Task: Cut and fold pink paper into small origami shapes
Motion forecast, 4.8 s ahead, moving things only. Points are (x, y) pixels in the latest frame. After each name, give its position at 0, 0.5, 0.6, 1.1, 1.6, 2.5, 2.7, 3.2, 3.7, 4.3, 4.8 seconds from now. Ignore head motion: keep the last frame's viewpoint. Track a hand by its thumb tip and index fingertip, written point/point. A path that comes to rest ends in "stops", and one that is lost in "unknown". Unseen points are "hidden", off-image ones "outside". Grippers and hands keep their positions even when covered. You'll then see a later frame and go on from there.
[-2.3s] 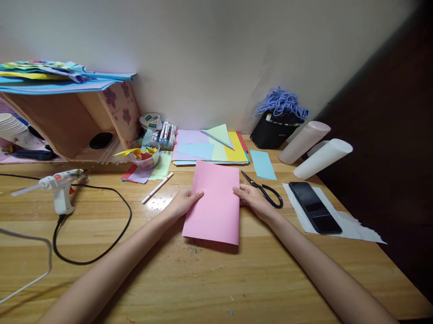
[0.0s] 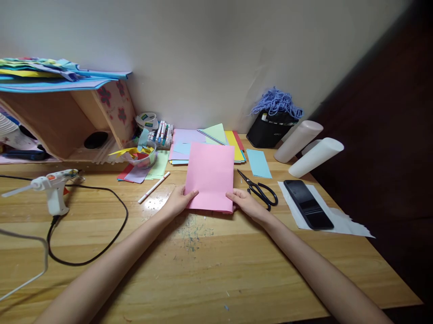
pink paper sheet: (210, 177) (209, 177) (209, 176) (214, 178) (225, 170) (213, 173) (211, 170) (229, 178) (215, 172) stops
right hand: (224, 195)/(224, 200) (225, 209)/(222, 204) (227, 212)/(222, 204) (225, 203)/(221, 201) (217, 200)/(211, 210) (252, 174)/(250, 179) (241, 182)/(238, 181) (216, 208)/(215, 216) (243, 185)/(243, 188) (231, 193)/(230, 198) (252, 180)/(254, 182)

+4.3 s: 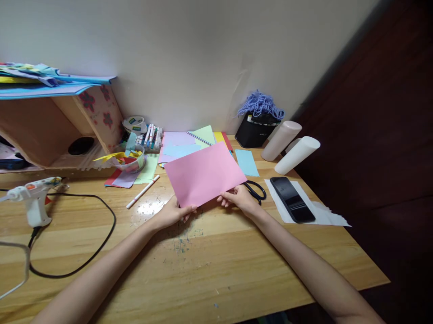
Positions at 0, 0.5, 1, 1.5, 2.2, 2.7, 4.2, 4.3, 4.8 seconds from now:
pink paper sheet: (205, 175) (204, 173) (213, 179) (214, 175) (204, 184) (207, 197) (193, 213) stops
left hand: (199, 206)/(195, 212) (199, 204)/(194, 210) (196, 205)/(192, 208) (188, 199)/(185, 204) (179, 181)/(182, 190) (191, 193)/(179, 172) (184, 190)/(189, 183) (186, 188)/(189, 181) (186, 187)/(189, 178)
right hand: (219, 193)/(219, 199) (239, 179)/(241, 182) (233, 185)/(230, 183) (230, 184)/(234, 185) (227, 191)/(224, 190) (226, 195)/(232, 199) (229, 184)/(235, 192) (228, 186)/(236, 195) (227, 195)/(238, 201)

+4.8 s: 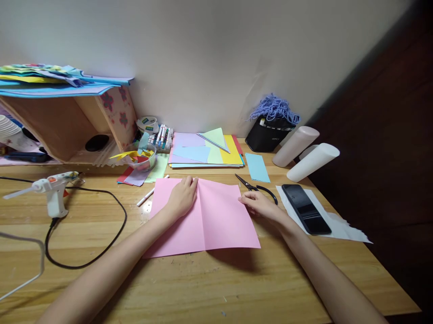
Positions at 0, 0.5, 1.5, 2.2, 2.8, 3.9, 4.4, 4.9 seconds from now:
pink paper sheet: (202, 216) (202, 213) (202, 209) (224, 202) (248, 204) (204, 198) (201, 200) (209, 211)
left hand: (195, 188)/(199, 179) (194, 189)/(196, 180) (196, 199)/(195, 183) (200, 206)/(200, 188) (200, 206)/(200, 188) (192, 192)/(197, 196) (194, 193)/(203, 192) (204, 202)/(206, 209)

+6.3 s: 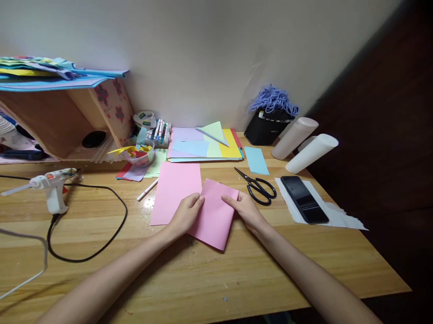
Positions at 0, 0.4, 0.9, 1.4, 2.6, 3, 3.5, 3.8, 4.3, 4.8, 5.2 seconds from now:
pink paper sheet: (214, 214) (212, 212) (212, 209) (214, 204) (213, 187) (213, 186) (216, 190) (222, 179) (218, 183) stops
left hand: (205, 197)/(201, 207) (203, 195)/(198, 205) (203, 194)/(198, 205) (210, 201)/(205, 210) (212, 204)/(208, 203) (211, 200)/(204, 202) (208, 204)/(201, 210) (222, 210)/(216, 211) (216, 210)/(210, 208) (214, 208)/(211, 211) (212, 209)/(208, 214)
right hand: (223, 196)/(220, 196) (226, 193)/(228, 200) (225, 197)/(221, 201) (224, 198)/(220, 203) (220, 201)/(221, 206) (218, 206)/(219, 210) (217, 206)/(218, 219) (220, 199)/(218, 218) (232, 188)/(233, 208) (218, 206)/(217, 205) (225, 199)/(225, 202)

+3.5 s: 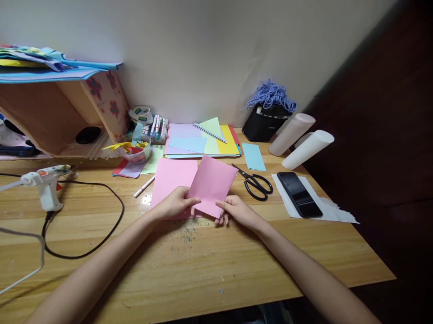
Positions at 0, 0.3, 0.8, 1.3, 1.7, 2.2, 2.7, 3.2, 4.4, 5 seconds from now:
pink paper sheet: (212, 186) (219, 175) (215, 179) (215, 179) (214, 179) (210, 182) (211, 182) (220, 177) (211, 186) (203, 198)
left hand: (205, 200)/(198, 206) (219, 206)/(213, 207) (212, 206)/(207, 204) (211, 204)/(207, 207) (209, 205)/(205, 210) (200, 203)/(195, 203) (203, 201)/(198, 205) (187, 189)/(186, 191) (184, 186)/(177, 190) (186, 190)/(191, 180)
right hand: (214, 202)/(215, 215) (217, 195)/(215, 214) (229, 184)/(230, 204) (215, 202)/(214, 201) (222, 196)/(222, 198) (242, 177)/(238, 178) (225, 192)/(224, 184) (232, 188)/(232, 181) (226, 191)/(230, 198) (223, 184)/(225, 179)

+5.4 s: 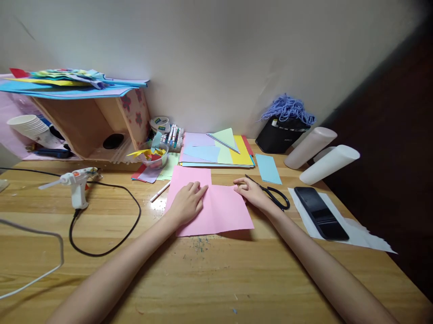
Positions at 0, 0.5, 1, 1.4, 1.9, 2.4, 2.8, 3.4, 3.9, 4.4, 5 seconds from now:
pink paper sheet: (214, 210) (213, 210) (220, 199) (224, 197) (230, 198) (241, 181) (226, 189) (217, 195) (215, 197) (224, 214) (222, 211)
left hand: (203, 199)/(208, 187) (203, 199)/(208, 187) (206, 199)/(208, 184) (207, 201)/(206, 184) (207, 201)/(206, 183) (216, 197)/(219, 201) (215, 196)/(216, 208) (215, 197)/(217, 205) (213, 197)/(215, 204) (222, 207)/(211, 217) (216, 201)/(217, 210)
right hand: (233, 189)/(234, 184) (237, 197)/(234, 187) (235, 191)/(234, 177) (234, 191)/(231, 181) (238, 205)/(234, 193) (244, 195)/(259, 176) (241, 190)/(257, 178) (232, 208)/(219, 195) (227, 215)/(216, 202) (229, 206)/(226, 205) (227, 205)/(229, 209)

